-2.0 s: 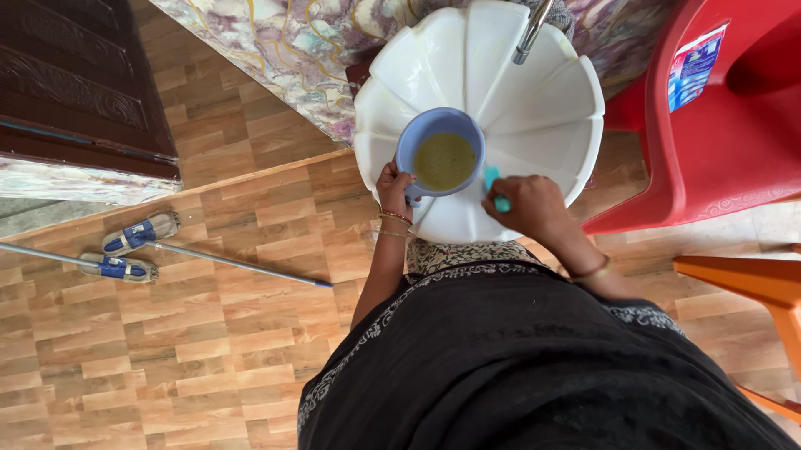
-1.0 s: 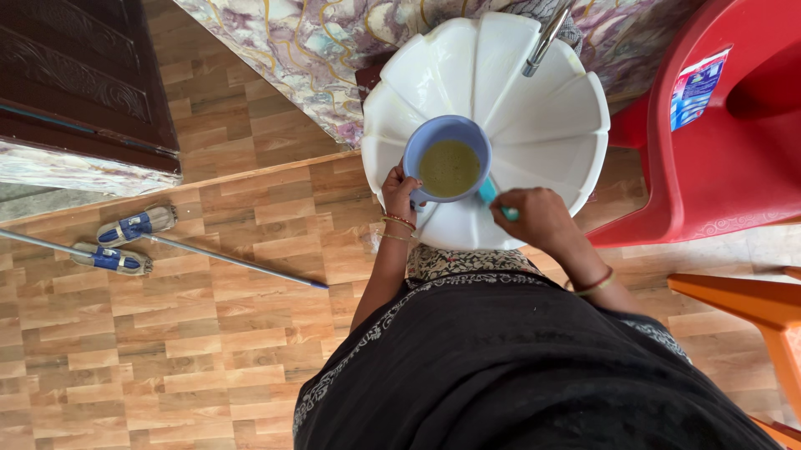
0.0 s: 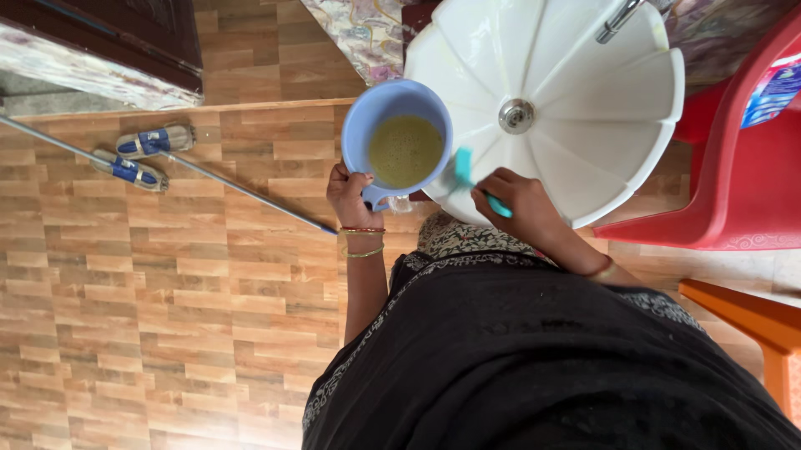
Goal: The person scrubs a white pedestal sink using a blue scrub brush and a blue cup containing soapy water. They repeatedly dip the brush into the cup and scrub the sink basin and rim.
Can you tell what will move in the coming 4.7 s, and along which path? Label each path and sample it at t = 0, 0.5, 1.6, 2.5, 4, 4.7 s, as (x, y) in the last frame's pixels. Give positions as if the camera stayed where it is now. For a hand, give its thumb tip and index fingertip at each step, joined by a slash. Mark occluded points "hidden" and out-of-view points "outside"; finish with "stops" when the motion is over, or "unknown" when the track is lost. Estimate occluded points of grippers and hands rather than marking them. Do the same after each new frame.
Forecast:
blue plastic cup: (397, 138) (401, 153) (419, 153) (456, 126) (481, 135) (479, 136)
turquoise scrub brush: (478, 185) (489, 128) (490, 62) (577, 29) (580, 91) (613, 104)
left hand: (365, 176)/(355, 174) (369, 189)/(361, 190) (385, 186)/(376, 184) (421, 154)/(415, 153) (443, 153)/(437, 146) (441, 156)/(438, 147)
right hand: (482, 200)/(485, 197) (474, 166)/(483, 158) (493, 108)/(487, 101) (564, 77)/(559, 71) (581, 134)/(569, 128) (607, 143)/(594, 137)

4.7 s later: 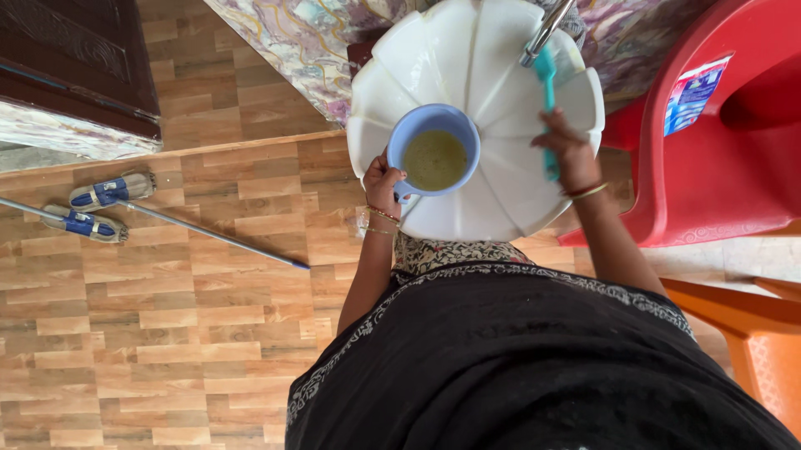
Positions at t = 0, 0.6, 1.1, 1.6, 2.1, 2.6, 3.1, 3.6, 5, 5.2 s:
turquoise scrub brush: (549, 110) (512, 168) (565, 150) (553, 183) (541, 183) (510, 195) (502, 184) (488, 187) (487, 187) (486, 193)
right hand: (550, 146)/(537, 142) (521, 191)/(507, 191) (567, 184)/(553, 174) (549, 199)/(550, 189) (547, 198)/(543, 194) (503, 216)/(510, 203) (496, 190)/(498, 185) (480, 197)/(483, 194) (478, 197)/(480, 190) (478, 217)/(484, 204)

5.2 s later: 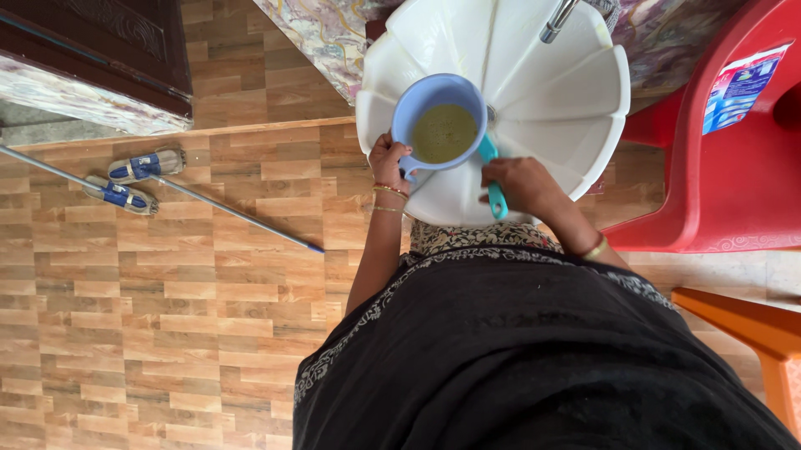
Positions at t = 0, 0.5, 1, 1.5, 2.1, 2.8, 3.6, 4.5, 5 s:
blue plastic cup: (439, 122) (373, 117) (368, 138) (369, 141) (370, 145) (387, 132) (430, 116) (438, 134) (443, 136)
turquoise scrub brush: (492, 175) (462, 176) (448, 171) (465, 120) (439, 82) (444, 29) (501, 62) (558, 74) (552, 67)
left hand: (405, 146)/(400, 139) (342, 157)/(332, 155) (338, 172)/(329, 171) (338, 176)/(329, 176) (339, 177)/(331, 175) (355, 166)/(344, 166) (394, 144)/(390, 134) (401, 148)/(397, 146) (405, 148)/(399, 147)
right hand: (482, 198)/(489, 186) (459, 188)/(464, 185) (439, 184)/(443, 176) (461, 138)/(459, 133) (439, 92)/(440, 86) (444, 43)/(447, 46) (501, 62)/(504, 67) (553, 83)/(557, 85) (544, 75)/(560, 71)

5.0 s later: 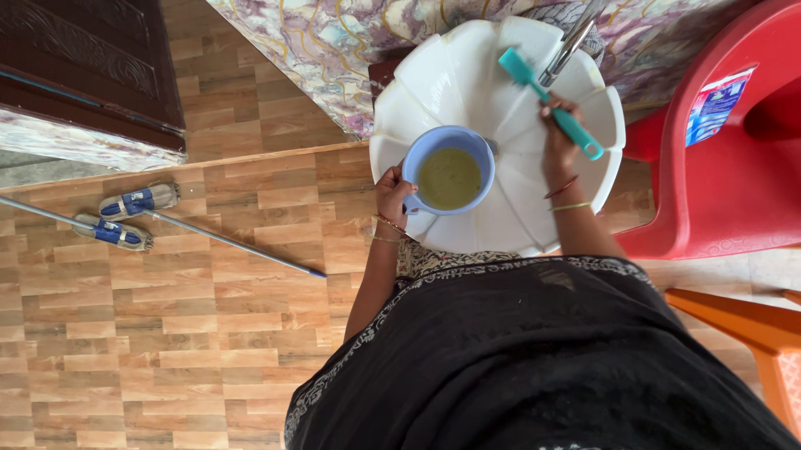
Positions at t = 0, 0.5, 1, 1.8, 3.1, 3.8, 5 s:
turquoise scrub brush: (548, 100) (521, 87) (526, 78) (572, 128) (576, 94) (524, 167) (556, 171)
right hand: (542, 108)/(557, 104) (504, 93)/(519, 77) (508, 90)/(510, 76) (566, 143)/(557, 143) (574, 94)/(563, 99) (528, 172)/(518, 180) (550, 179)/(548, 186)

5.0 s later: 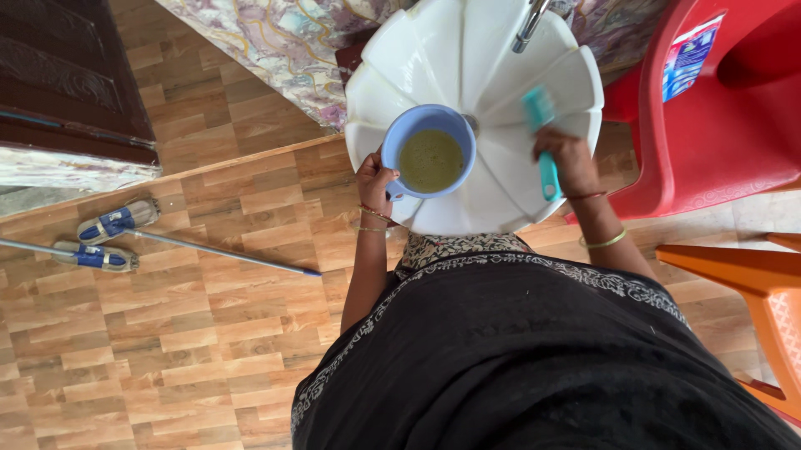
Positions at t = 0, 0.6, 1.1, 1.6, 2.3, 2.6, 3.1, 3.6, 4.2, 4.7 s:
blue plastic cup: (428, 151) (425, 151) (427, 152) (428, 154) (429, 151) (432, 156) (385, 149) (346, 163) (339, 169) (360, 172)
turquoise scrub brush: (544, 141) (565, 113) (533, 165) (502, 165) (485, 162) (500, 183) (478, 183) (449, 176) (448, 111) (436, 107)
left hand: (393, 169)/(387, 167) (390, 171)/(383, 170) (392, 171)/(386, 167) (394, 171)/(385, 170) (394, 171)/(388, 170) (398, 173)/(391, 171) (355, 187)/(347, 185) (324, 207)/(318, 213) (323, 216)/(318, 224) (340, 214)/(331, 217)
right hand: (539, 150)/(538, 158) (555, 124)/(553, 126) (531, 184)/(521, 178) (487, 175)/(486, 178) (478, 173)/(480, 167) (494, 191)/(501, 186) (473, 190)/(481, 188) (444, 191)/(449, 187) (438, 122)/(447, 118) (432, 110)/(437, 105)

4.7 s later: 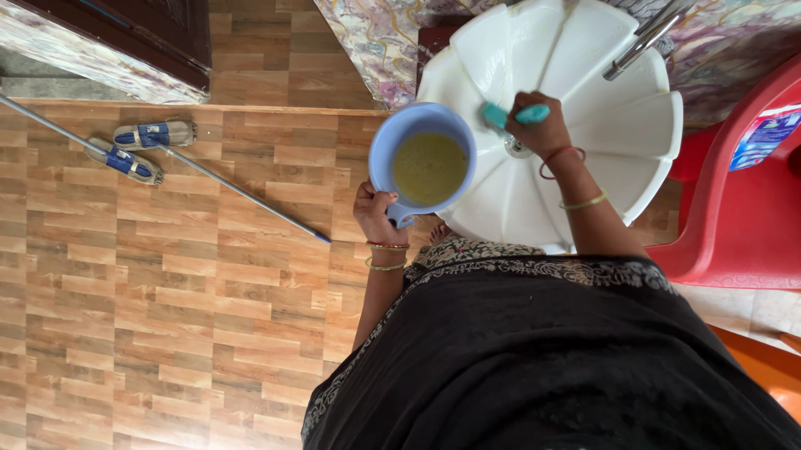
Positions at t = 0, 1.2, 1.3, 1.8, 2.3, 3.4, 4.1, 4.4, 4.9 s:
blue plastic cup: (422, 159) (454, 153) (459, 147) (475, 147) stops
turquoise scrub brush: (513, 116) (549, 127) (561, 148) (539, 112) (536, 48) (610, 104) (587, 157) (578, 168) (611, 164)
left hand: (389, 194)/(380, 195) (415, 182)/(409, 178) (422, 171)/(415, 167) (435, 164)/(433, 156) (438, 166)/(435, 163) stops
right hand: (508, 118)/(516, 114) (541, 136)/(555, 135) (552, 152)/(564, 150) (536, 115)/(544, 118) (531, 48)/(542, 49) (599, 121)/(602, 117) (587, 164)/(587, 166) (573, 172)/(579, 171) (600, 174)/(611, 164)

